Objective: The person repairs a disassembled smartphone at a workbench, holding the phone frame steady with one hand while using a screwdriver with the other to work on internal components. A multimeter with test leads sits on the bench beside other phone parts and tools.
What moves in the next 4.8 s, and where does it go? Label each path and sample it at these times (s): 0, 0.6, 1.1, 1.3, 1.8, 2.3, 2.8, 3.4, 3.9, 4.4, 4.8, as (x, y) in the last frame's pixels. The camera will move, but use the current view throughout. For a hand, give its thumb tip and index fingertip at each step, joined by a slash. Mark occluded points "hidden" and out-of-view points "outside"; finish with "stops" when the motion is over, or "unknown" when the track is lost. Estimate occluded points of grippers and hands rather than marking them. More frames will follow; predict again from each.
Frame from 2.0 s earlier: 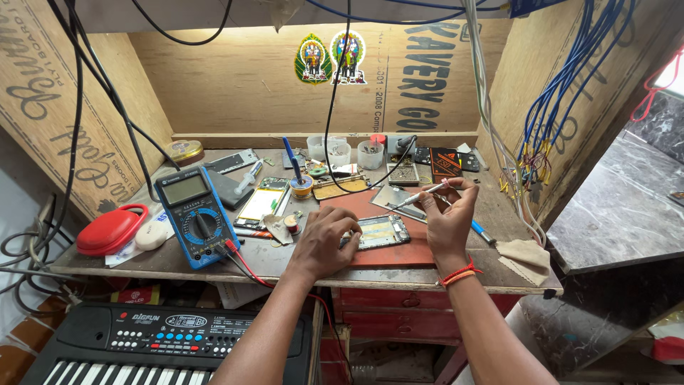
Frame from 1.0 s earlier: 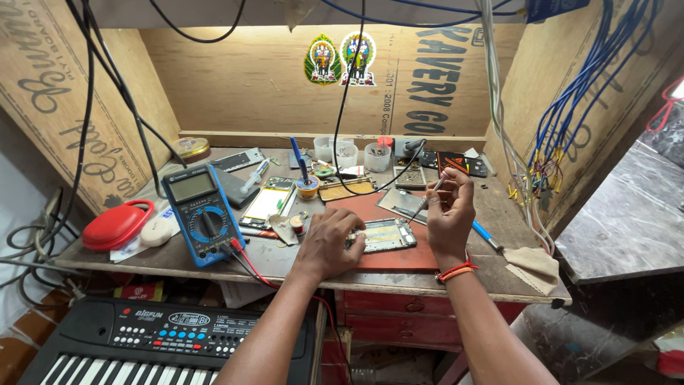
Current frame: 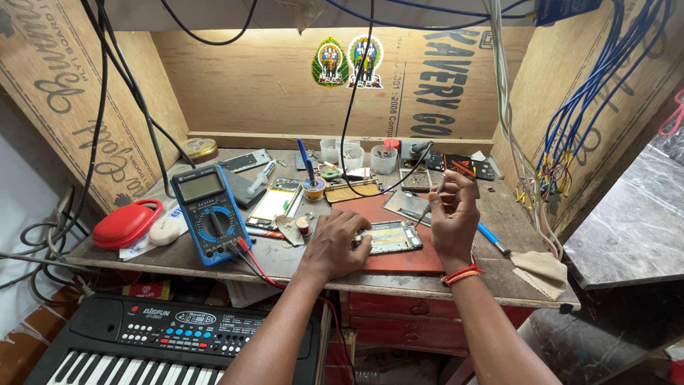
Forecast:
right hand: (430, 192)/(445, 174) (422, 196)/(433, 173) (417, 197)/(428, 170) (417, 198)/(426, 169) (421, 198)/(431, 169) (414, 196)/(430, 168) (424, 197)/(433, 169) (430, 195)/(437, 169) (427, 196)/(447, 170) (424, 197)/(441, 170) (418, 199)/(439, 170)

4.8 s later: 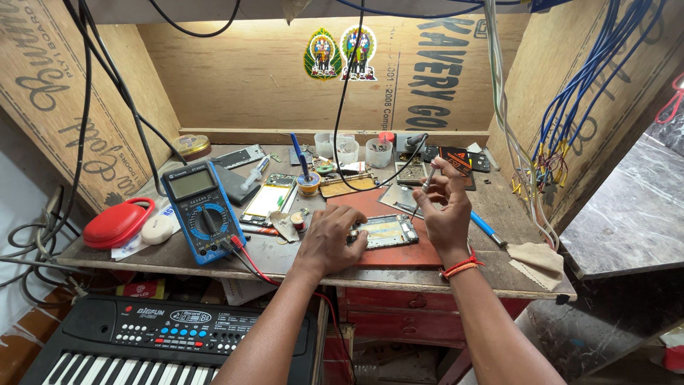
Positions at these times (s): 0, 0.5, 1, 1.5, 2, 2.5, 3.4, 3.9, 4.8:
silver precision screwdriver: (424, 189) (431, 191) (430, 191) (411, 195) (403, 201) (421, 190) (422, 192) (415, 193) (414, 193)
right hand: (414, 192)/(435, 163) (428, 191)/(445, 163) (427, 192)/(445, 163) (409, 198)/(428, 170) (398, 207)/(417, 182) (418, 190)/(443, 171) (420, 191)/(437, 167) (414, 193)/(420, 165) (413, 192)/(422, 165)

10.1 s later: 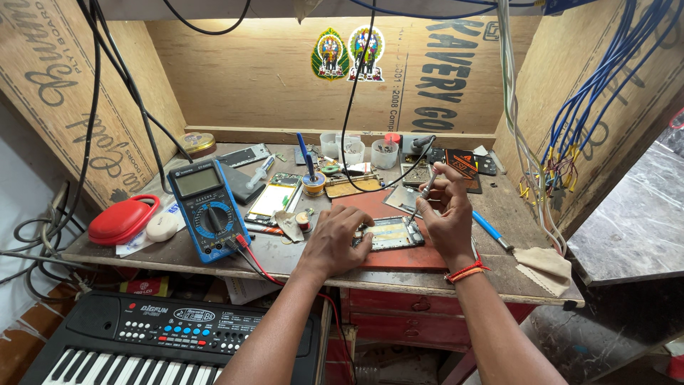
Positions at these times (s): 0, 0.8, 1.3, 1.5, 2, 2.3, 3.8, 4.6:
silver precision screwdriver: (424, 192) (420, 194) (422, 193) (422, 192) (425, 191) (425, 191) (451, 198) (451, 194)
right hand: (417, 199)/(436, 165) (418, 201)/(426, 166) (419, 198)/(431, 167) (416, 196)/(430, 164) (420, 196)/(434, 164) (424, 194)/(435, 163) (455, 186)/(456, 172) (445, 185)/(443, 180)

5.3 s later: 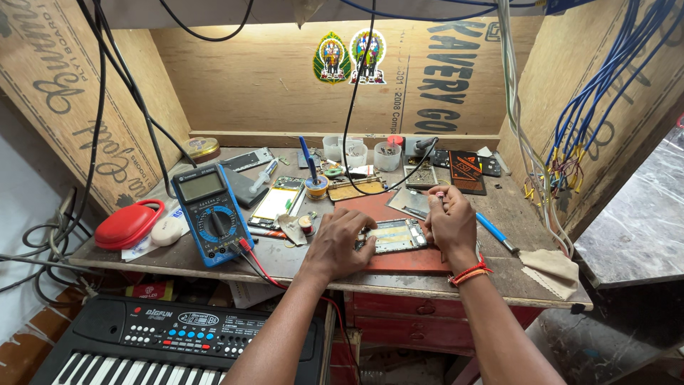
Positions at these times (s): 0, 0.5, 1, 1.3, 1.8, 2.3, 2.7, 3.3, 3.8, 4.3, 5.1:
silver precision screwdriver: (440, 203) (442, 205) (438, 207) (437, 207) (439, 205) (435, 208) (432, 208) (422, 210) (415, 216) (416, 218) (422, 216)
small phone circuit board: hidden hidden hidden hidden hidden (415, 234) (412, 235) (399, 238) stops
right hand: (432, 195)/(428, 196) (436, 199)/(431, 202) (430, 201)/(424, 201) (427, 199)/(423, 200) (428, 199)/(423, 200) (411, 217)/(422, 198) (406, 217)/(416, 196) (395, 229)/(406, 197) (396, 242)/(400, 205) stops

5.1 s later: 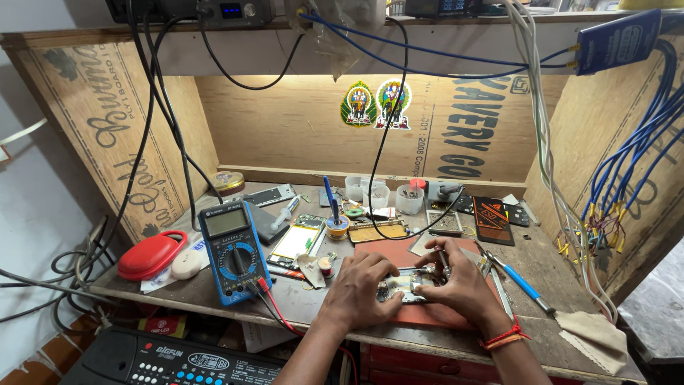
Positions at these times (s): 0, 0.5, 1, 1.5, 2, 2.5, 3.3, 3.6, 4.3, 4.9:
silver precision screwdriver: (445, 263) (442, 263) (450, 258) (467, 254) (449, 258) (450, 256) (448, 262) (448, 263) (443, 266) (472, 251)
small phone circuit board: (419, 284) (417, 282) (421, 275) (430, 277) (427, 277) (423, 274) (422, 281) (414, 280) (409, 283) (386, 283)
left hand: (399, 296)/(392, 278) (398, 295)/(392, 278) (399, 295)/(394, 277) (398, 292)/(394, 276) (399, 286)/(394, 274) (401, 285)/(396, 273) (404, 285)/(398, 282) (406, 286)/(400, 281) (404, 286)/(403, 284) (395, 279)/(392, 281)
right hand: (418, 289)/(426, 249) (415, 293)/(423, 251) (419, 281)/(431, 243) (450, 251)/(451, 235) (433, 277)/(432, 247) (433, 279)/(433, 245) (425, 280)/(423, 246) (424, 281)/(423, 245) (421, 284)/(417, 249) (449, 248)/(458, 231)

